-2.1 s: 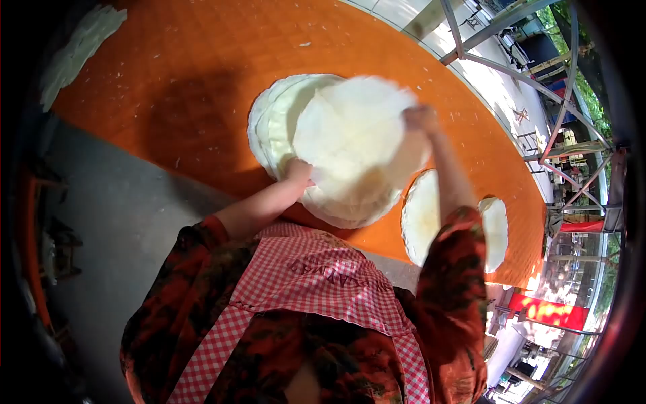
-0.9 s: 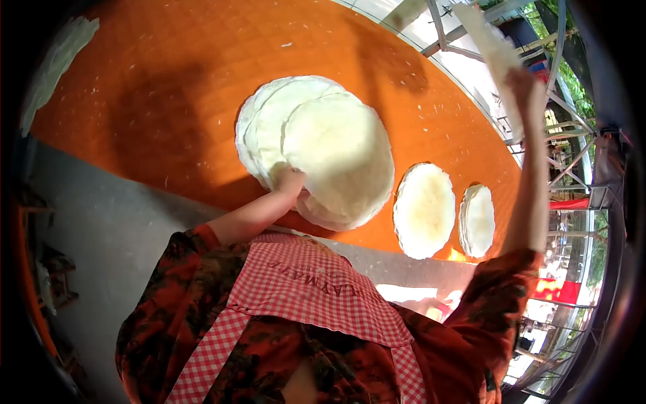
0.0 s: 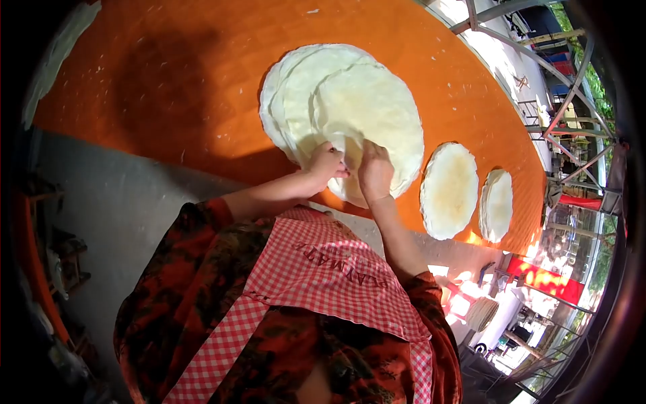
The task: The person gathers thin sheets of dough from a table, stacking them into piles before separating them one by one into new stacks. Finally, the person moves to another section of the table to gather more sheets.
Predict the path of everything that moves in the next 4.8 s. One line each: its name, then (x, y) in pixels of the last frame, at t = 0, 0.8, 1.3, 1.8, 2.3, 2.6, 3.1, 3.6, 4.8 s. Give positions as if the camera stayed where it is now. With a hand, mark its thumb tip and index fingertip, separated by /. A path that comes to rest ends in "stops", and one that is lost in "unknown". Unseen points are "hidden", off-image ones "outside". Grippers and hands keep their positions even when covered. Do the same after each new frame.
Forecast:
thin round dough sheets: (367, 116) (381, 136) (386, 138) (383, 139) (379, 131) (428, 92) (474, 85) (398, 101) (398, 150)
left hand: (342, 153)/(342, 150) (339, 188)/(335, 180) (351, 185)/(351, 177) (355, 183)/(353, 175) (349, 172)/(347, 173) (345, 177)/(343, 178) (349, 178)/(346, 178) (356, 175)/(354, 177) (353, 143)/(352, 131)
right hand: (363, 156)/(365, 142) (369, 178)/(369, 166) (388, 177)/(384, 169) (372, 182)/(369, 168) (379, 170)/(375, 156) (466, 87)/(469, 90) (494, 88)/(492, 88) (431, 143)/(426, 138) (455, 121)/(469, 99)

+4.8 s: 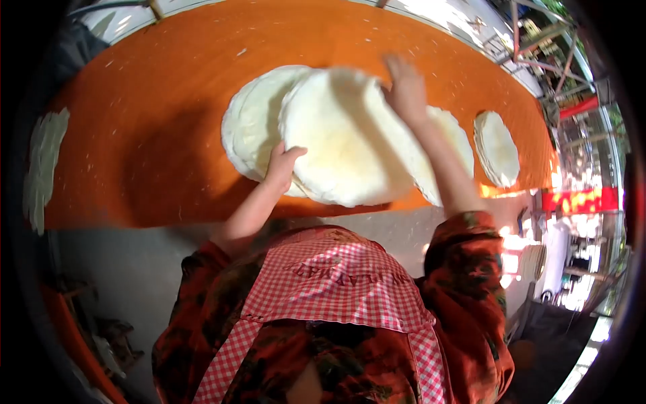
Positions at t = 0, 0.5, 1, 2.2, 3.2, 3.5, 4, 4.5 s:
thin round dough sheets: (345, 136) (352, 148) (362, 160) (452, 159) hidden hidden hidden hidden
left hand: (305, 149)/(303, 139) (315, 171)/(313, 161) (309, 175)/(307, 162) (423, 169)/(417, 165) (387, 159)/(386, 157) (396, 137)/(396, 129) (406, 127)/(404, 122) (413, 124)/(408, 121)
right hand: (384, 84)/(384, 56) (404, 194)/(385, 187) (401, 186)/(401, 175) (473, 183)/(473, 177) (404, 147)/(420, 137) (410, 143)/(421, 137) (416, 133)/(423, 129) (420, 127)/(423, 125)

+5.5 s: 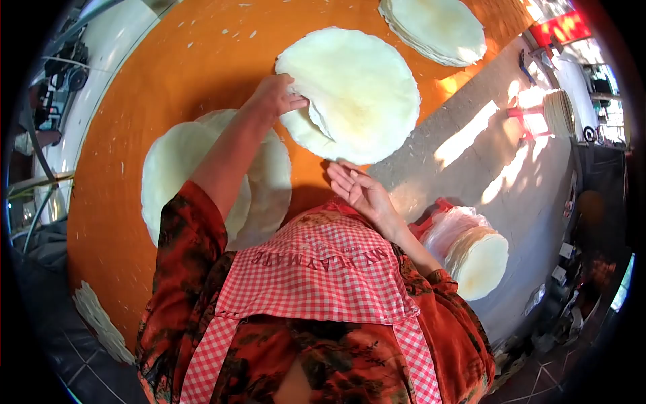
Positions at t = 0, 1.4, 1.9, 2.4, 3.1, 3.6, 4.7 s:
stack of round dough sheets: (349, 95) (353, 91) (372, 100) (381, 104) (453, 15) (441, 19) (435, 19)
left hand: (293, 78)/(295, 82) (293, 94)/(275, 90) (311, 112)/(295, 99) (323, 106)/(309, 99) outside (404, 7)/(397, 5) (437, 24)/(423, 0)
right hand: (354, 173)/(344, 162) (407, 115)/(403, 118) (427, 129)/(424, 123) (430, 129)/(432, 119) (505, 34)/(503, 18) (482, 37)/(479, 32) (438, 1)/outside

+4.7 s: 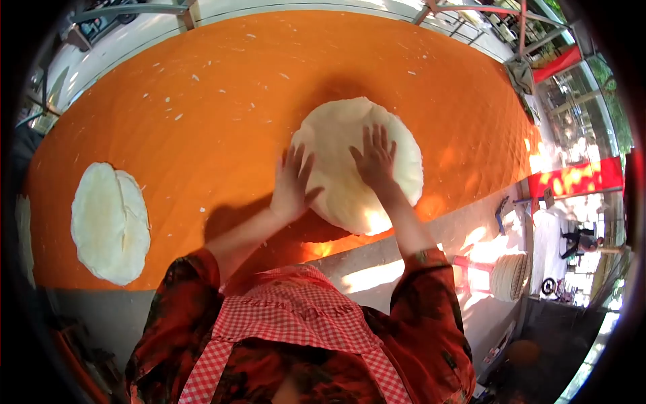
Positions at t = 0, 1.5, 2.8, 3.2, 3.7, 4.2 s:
thin round dough sheets: hidden hidden (94, 226) (77, 146) (83, 234) (79, 240)
left hand: (318, 184)/(308, 151) (124, 272)/(119, 270) (107, 262)/(105, 255) (103, 255)/(106, 251) (94, 259)/(99, 254) (89, 261)/(92, 257)
right hand: (353, 148)/(368, 127) (168, 265)/(166, 255) (97, 253)/(99, 247) (70, 113)/(72, 114) (94, 250)/(90, 245) (93, 268)/(84, 257)

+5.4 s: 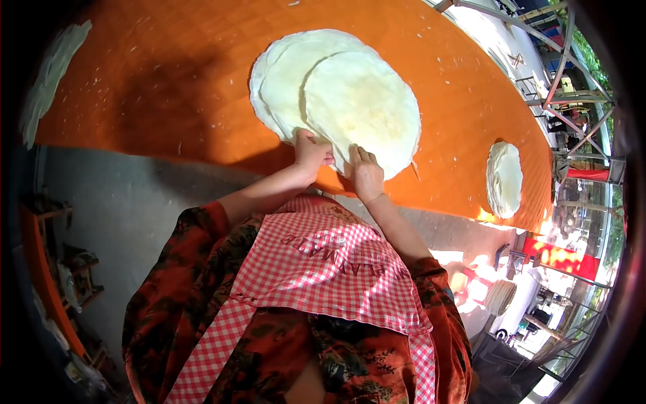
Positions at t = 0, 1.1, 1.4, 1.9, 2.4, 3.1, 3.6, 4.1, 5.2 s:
thin round dough sheets: (363, 111) (447, 52) (374, 110) (378, 106) (455, 128) (447, 142) (436, 128) stops
thin round dough sheets: hidden hidden hidden hidden hidden hidden hidden (320, 84) (440, 35)
left hand: (331, 144)/(315, 136) (326, 142)/(314, 139) (328, 143)/(316, 142) (337, 130)/(329, 125) (417, 127)/(412, 123) (410, 131)/(410, 116) (338, 119)/(337, 103) (265, 115)/(262, 105) (283, 115)/(282, 115)
right hand: (351, 164)/(355, 146) (448, 90)/(446, 86) (363, 153)/(361, 141) (363, 138)/(370, 132) (488, 155)/(485, 150) (466, 169)/(461, 178) (452, 162)/(459, 160) (295, 120)/(300, 110) (493, 20)/(498, 23)

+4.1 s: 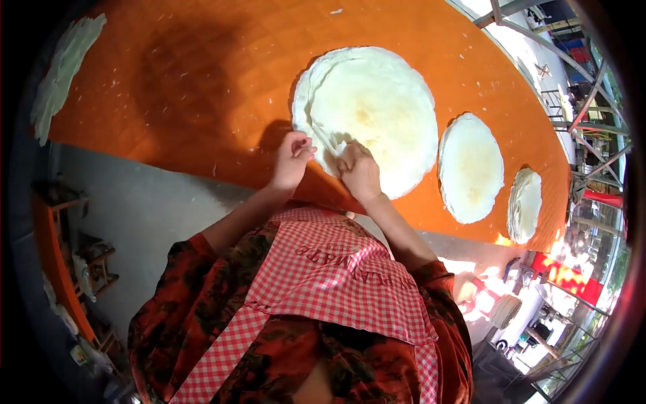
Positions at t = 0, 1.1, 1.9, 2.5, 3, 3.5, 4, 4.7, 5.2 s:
thin round dough sheets: (371, 121) (494, 79) (478, 79) (385, 128) (417, 47) (379, 99) (381, 103) (486, 60) (385, 100)
left hand: (311, 149)/(308, 137) (327, 146)/(326, 145) (334, 151)/(334, 146) (345, 151)/(345, 148) (313, 92)/(311, 80) (325, 111)/(321, 110) (329, 107)/(334, 109) (342, 139)/(338, 118) (318, 121)/(307, 111)
right hand: (343, 158)/(348, 147) (549, 76)/(552, 79) (503, 125)/(500, 110) (348, 164)/(358, 156) (453, 108)/(447, 93) (362, 137)/(361, 128) (337, 143)/(358, 120) (537, 56)/(541, 56) (359, 129)/(357, 126)

